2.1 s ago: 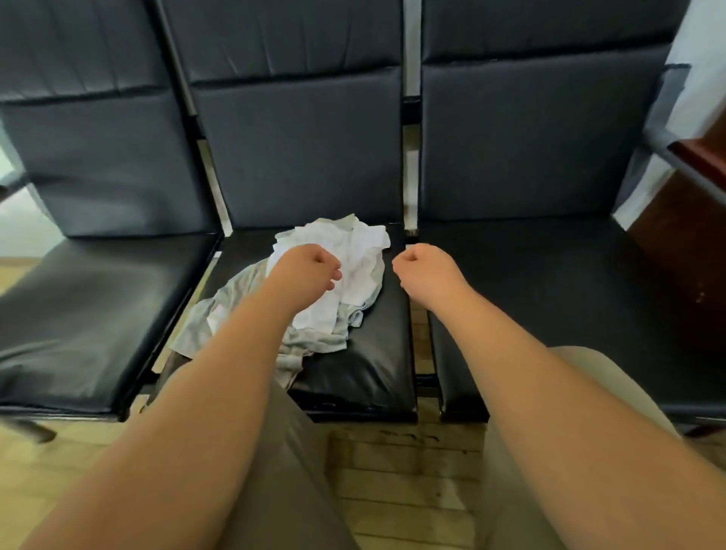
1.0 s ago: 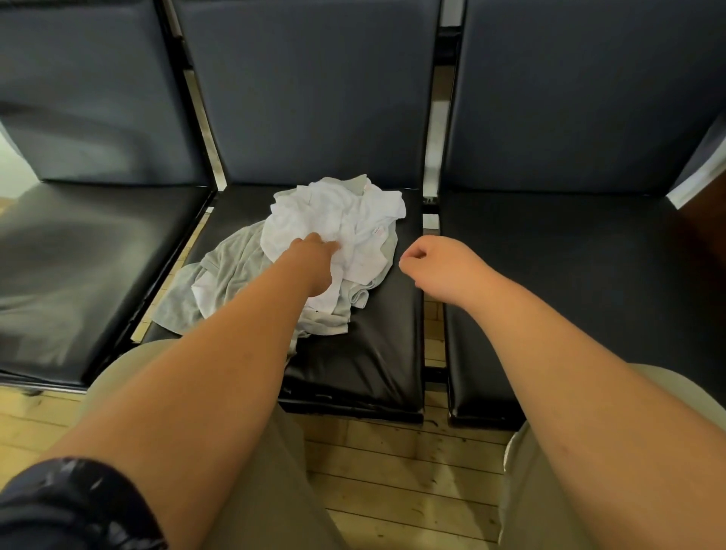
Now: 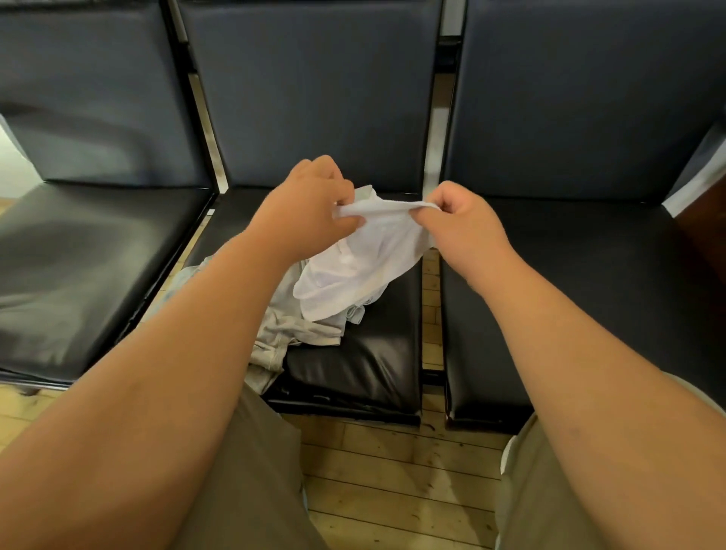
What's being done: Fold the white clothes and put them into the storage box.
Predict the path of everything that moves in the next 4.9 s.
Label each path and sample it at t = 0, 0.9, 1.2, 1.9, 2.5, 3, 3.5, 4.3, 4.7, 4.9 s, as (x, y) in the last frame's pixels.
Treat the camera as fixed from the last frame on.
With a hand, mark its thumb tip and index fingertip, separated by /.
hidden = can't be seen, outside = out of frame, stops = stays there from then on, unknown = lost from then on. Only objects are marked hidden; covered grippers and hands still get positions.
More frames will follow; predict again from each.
white tank top: (363, 255) (426, 214) (471, 246) (521, 371) (707, 409) outside (639, 338) (568, 330) (569, 339) (561, 335)
left hand: (364, 222)/(344, 220) (320, 155)/(322, 182) (400, 153)/(400, 188) (492, 321)/(477, 329) (694, 310)/(662, 339) (613, 236)/(614, 262) (520, 185)/(507, 204) (495, 205)/(477, 214) (519, 261)/(498, 237) (519, 261)/(498, 232)
right hand: (418, 207)/(432, 221) (605, 142)/(587, 136) (606, 155)/(588, 166) (595, 292)/(581, 302) outside outside outside (703, 219)/(706, 209) (652, 247)/(647, 234) (622, 271)/(637, 253)

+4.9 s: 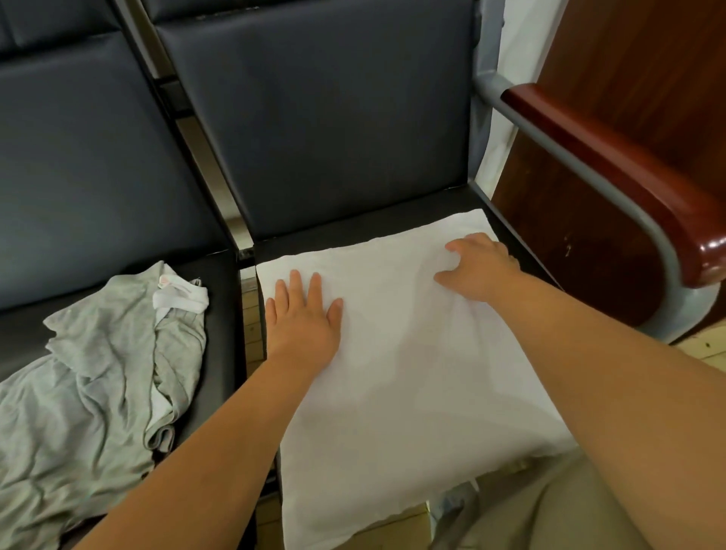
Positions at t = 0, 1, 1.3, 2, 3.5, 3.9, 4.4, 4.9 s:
white tank top: (403, 363) (397, 354) (395, 345) (407, 349) (410, 374) (416, 387) (423, 396) (404, 323)
left hand: (336, 299)/(312, 271) (340, 286)/(318, 259) (338, 279)/(317, 253) (379, 393)/(373, 371) (419, 541)/(421, 536) outside/(441, 545) outside/(446, 545) (397, 353)/(393, 348)
right hand: (437, 273)/(450, 245) (409, 269)/(432, 234) (406, 261)/(431, 228) (508, 344)/(505, 367) (514, 511)/(529, 478) (536, 535)/(536, 515) (553, 498)/(569, 494) (490, 305)/(508, 315)

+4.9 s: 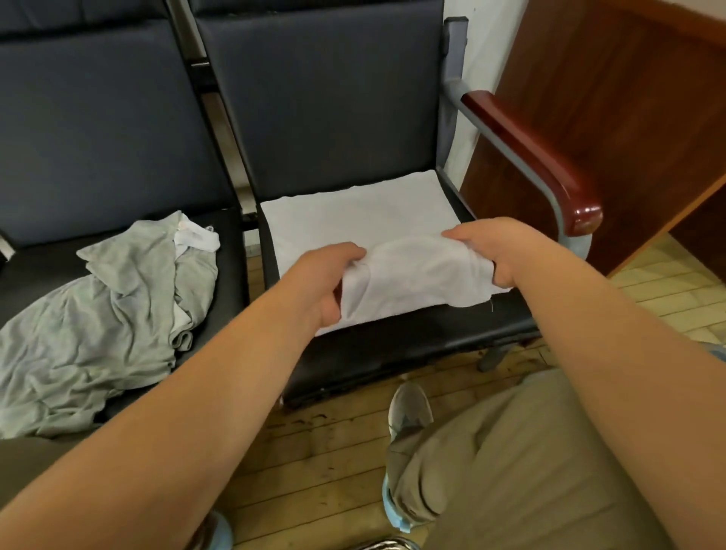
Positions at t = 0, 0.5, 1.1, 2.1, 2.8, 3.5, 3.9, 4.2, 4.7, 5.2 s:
white tank top: (374, 244) (369, 241) (368, 241) (370, 243) (365, 240) (365, 280) (362, 293) (355, 290) (363, 281) (340, 282)
left hand: (368, 257)/(366, 260) (331, 239)/(337, 236) (352, 255)/(339, 262) (315, 265)/(308, 257) (284, 282)/(284, 258) (297, 352)/(308, 351) (299, 346)/(268, 370) (300, 349)/(282, 360) (289, 350)/(280, 354) (259, 318)/(264, 298)
right hand: (433, 234)/(447, 248) (398, 210)/(399, 214) (389, 240)/(402, 237) (428, 217)/(427, 225) (443, 234)/(451, 219) (404, 314)/(416, 304) (320, 260)/(332, 261) (289, 245)/(301, 241) (277, 250)/(255, 227) (263, 186)/(263, 193)

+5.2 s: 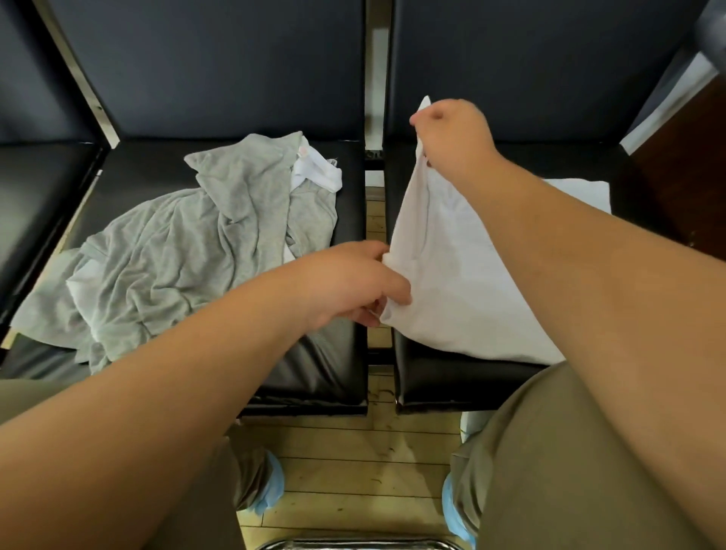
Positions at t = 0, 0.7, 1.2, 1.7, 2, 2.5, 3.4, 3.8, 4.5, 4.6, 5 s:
white tank top: (476, 266) (523, 263) (504, 267) (468, 247) (461, 250) (463, 248) (438, 237) (433, 244) (452, 252) stops
left hand: (407, 302)/(409, 274) (511, 321)/(499, 293) (432, 308)/(445, 284) (470, 325)/(482, 312) (531, 393)/(533, 357) (529, 351)/(550, 338) (433, 288)/(420, 288) (392, 286)/(379, 275) (427, 313)/(397, 316) (416, 309)/(394, 306) (433, 346)/(454, 328)
right hand: (430, 123)/(421, 132) (516, 177)/(509, 173) (488, 206)/(477, 204) (555, 193)/(550, 202) (581, 221)/(599, 222) (573, 206)/(581, 199) (500, 146)/(491, 142) (458, 165)/(451, 137) (480, 264)/(472, 269) (487, 271)/(474, 269) (532, 324)/(502, 321)

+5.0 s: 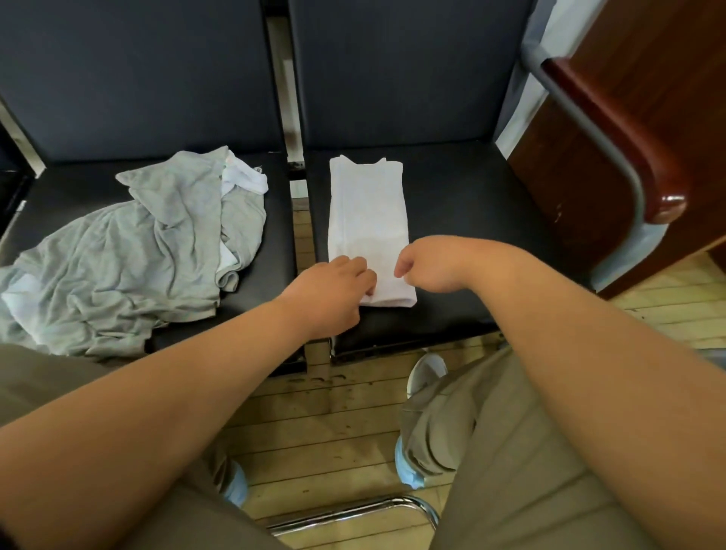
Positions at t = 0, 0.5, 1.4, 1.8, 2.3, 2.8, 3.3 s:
white tank top: (369, 230) (371, 203) (402, 266) (387, 263) (390, 269) (384, 272) (407, 247)
left hand: (354, 303)/(370, 287) (365, 236)/(366, 231) (381, 237)/(383, 232) (353, 222)/(353, 222) (373, 267)/(334, 212) (375, 285)/(326, 251) (402, 241)/(390, 219)
right hand: (422, 269)/(405, 276) (395, 258)/(401, 249) (420, 235)/(420, 232) (401, 218)/(398, 215) (396, 228)/(394, 227) (396, 245)/(413, 241) (414, 213)/(422, 197)

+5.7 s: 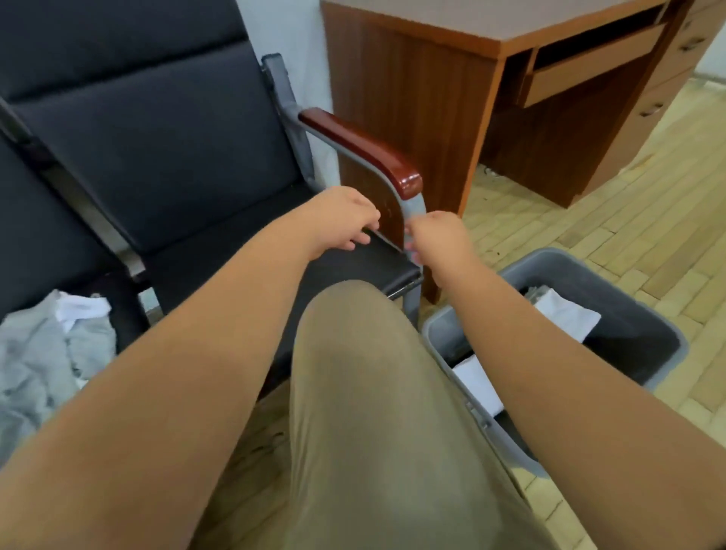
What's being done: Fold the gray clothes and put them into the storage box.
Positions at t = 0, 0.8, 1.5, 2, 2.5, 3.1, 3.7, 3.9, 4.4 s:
gray garment: (40, 369) (40, 369) (40, 369) outside outside outside outside (31, 333) (96, 323)
left hand: (374, 213)/(381, 214) outside (74, 419)/(61, 422) (54, 445)/(42, 455) outside outside outside outside (63, 288)/(65, 283)
right hand: (414, 228)/(406, 234) (53, 323)/(60, 331) (69, 344)/(85, 352) (73, 361)/(96, 366) (22, 379)/(29, 376) outside (34, 283)/(39, 290) (43, 238)/(48, 248) (50, 273)/(56, 271)

